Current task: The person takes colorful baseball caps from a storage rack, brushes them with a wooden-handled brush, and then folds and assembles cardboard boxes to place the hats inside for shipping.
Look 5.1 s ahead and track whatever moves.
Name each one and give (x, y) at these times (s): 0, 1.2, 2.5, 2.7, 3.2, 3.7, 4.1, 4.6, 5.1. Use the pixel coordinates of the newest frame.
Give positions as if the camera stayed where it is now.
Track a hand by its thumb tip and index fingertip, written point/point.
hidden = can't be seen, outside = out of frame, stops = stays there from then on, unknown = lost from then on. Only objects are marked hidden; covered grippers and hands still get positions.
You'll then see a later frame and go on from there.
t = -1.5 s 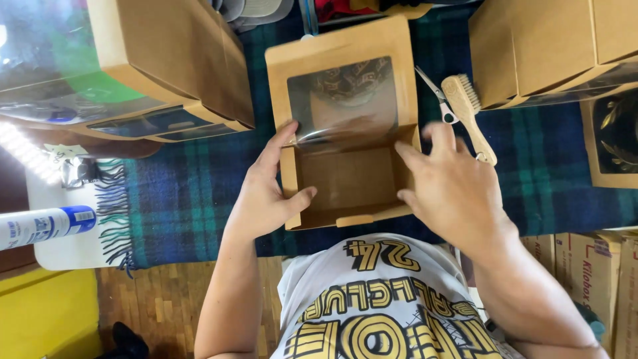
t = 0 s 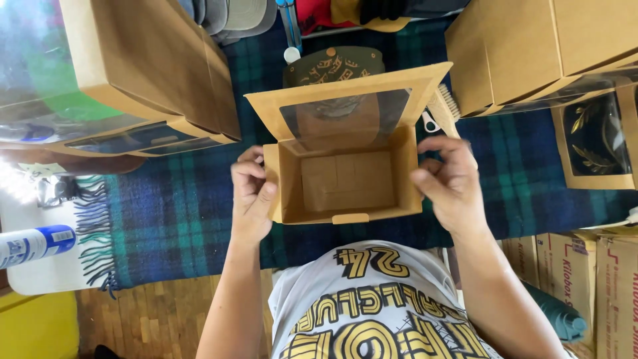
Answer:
kraft cardboard box with clear window: (345, 158) (319, 171) (287, 189) (286, 178) (347, 141) (352, 141) (360, 152) stops
green patterned baseball cap with tan brim: (334, 82) (342, 111) (388, 103) (417, 104) (515, 80) (358, 158) (367, 159) (367, 159) (356, 159)
left hand: (272, 183)/(269, 172) (265, 218)/(238, 151) (228, 226)/(212, 174) (222, 210)/(210, 164) (294, 159)/(289, 113) (287, 169)/(285, 151) (290, 185)/(302, 165) (304, 189)/(298, 176) (327, 225)/(300, 179)
right hand: (423, 172)/(428, 148) (392, 134)/(393, 114) (412, 129)/(414, 113) (464, 123)/(473, 110) (576, 165)/(614, 117) (440, 190)/(449, 171) (439, 188)/(432, 173) (425, 187)/(414, 173) (406, 189)/(397, 179)

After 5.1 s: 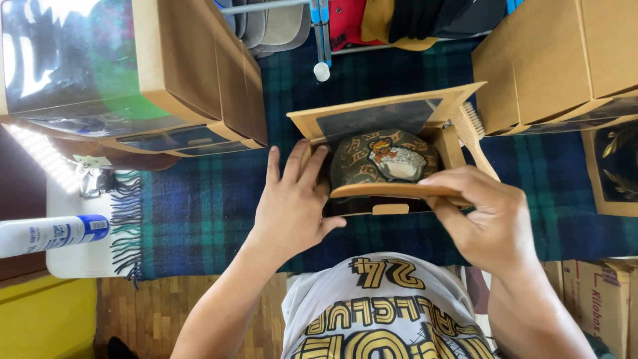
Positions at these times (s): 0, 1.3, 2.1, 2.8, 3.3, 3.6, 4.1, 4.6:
kraft cardboard box with clear window: (384, 158) (389, 174) (401, 156) (394, 148) (388, 148) (394, 150) (401, 171) (401, 165)
green patterned baseball cap with tan brim: (384, 165) (399, 177) (411, 167) stops
left hand: (350, 229)/(326, 183) (366, 213)/(385, 192) (354, 161)/(366, 136) (340, 161)/(350, 124) (324, 154)/(353, 127) (340, 170)/(347, 158) (366, 208)/(376, 212) (354, 209)/(341, 201)
right hand: (431, 197)/(422, 186) (444, 156)/(461, 115) (457, 169)/(475, 144) (449, 153)/(447, 140) (402, 224)/(414, 199) (464, 133)/(503, 101) (484, 225)/(460, 167) (441, 199)/(456, 183)

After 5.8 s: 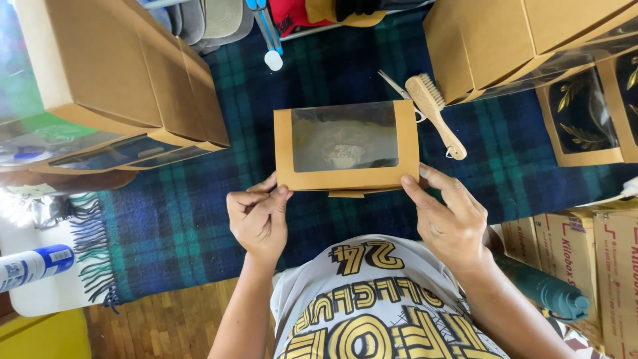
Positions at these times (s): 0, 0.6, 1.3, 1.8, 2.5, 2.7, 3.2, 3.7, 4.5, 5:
kraft cardboard box with clear window: (346, 149) (352, 147) (352, 149) (336, 108) (330, 97) (331, 97) (329, 99) (331, 98) (334, 102) (335, 103)
green patterned baseball cap with tan brim: (345, 148) (345, 148) (345, 148) (332, 106) (326, 99) (328, 99) (333, 103) (331, 102) (327, 107) (326, 107)
left hand: (287, 187)/(285, 184) (345, 191)/(349, 192) (346, 190)/(311, 169) (306, 193)/(285, 174) (312, 166)/(275, 116) (330, 171)/(281, 118) (321, 163)/(291, 128) (323, 162)/(286, 126) (320, 165)/(274, 116) (319, 167)/(273, 117)
right hand: (420, 181)/(401, 178) (415, 180)/(406, 176) (404, 190)/(412, 179) (396, 178)/(421, 137) (384, 117)/(380, 86) (376, 142)/(377, 101) (369, 143)/(385, 100) (368, 143)/(381, 104) (373, 140)/(378, 119) (362, 155)/(374, 122)

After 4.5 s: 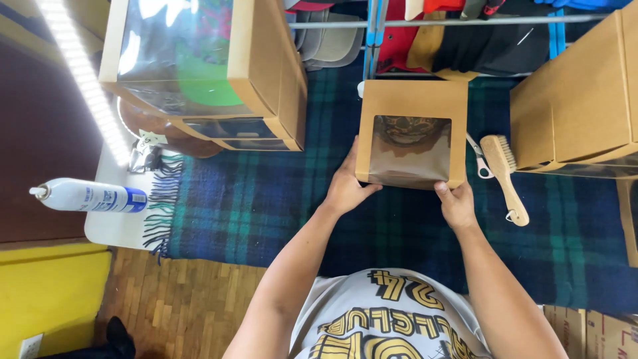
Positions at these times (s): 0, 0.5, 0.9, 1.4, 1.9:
kraft cardboard box with clear window: (412, 136) (412, 136) (413, 137) outside outside
green patterned baseball cap with tan brim: (412, 136) (411, 135) (406, 136) outside outside
left hand: (382, 187)/(356, 133) (382, 187)/(356, 133) (361, 209)/(328, 145) (84, 186)/(110, 132) (20, 62)/(41, 52)
right hand: (437, 179)/(445, 163) (422, 190)/(441, 164) (426, 200)/(445, 178) (298, 130)/(333, 103) (168, 123)/outside

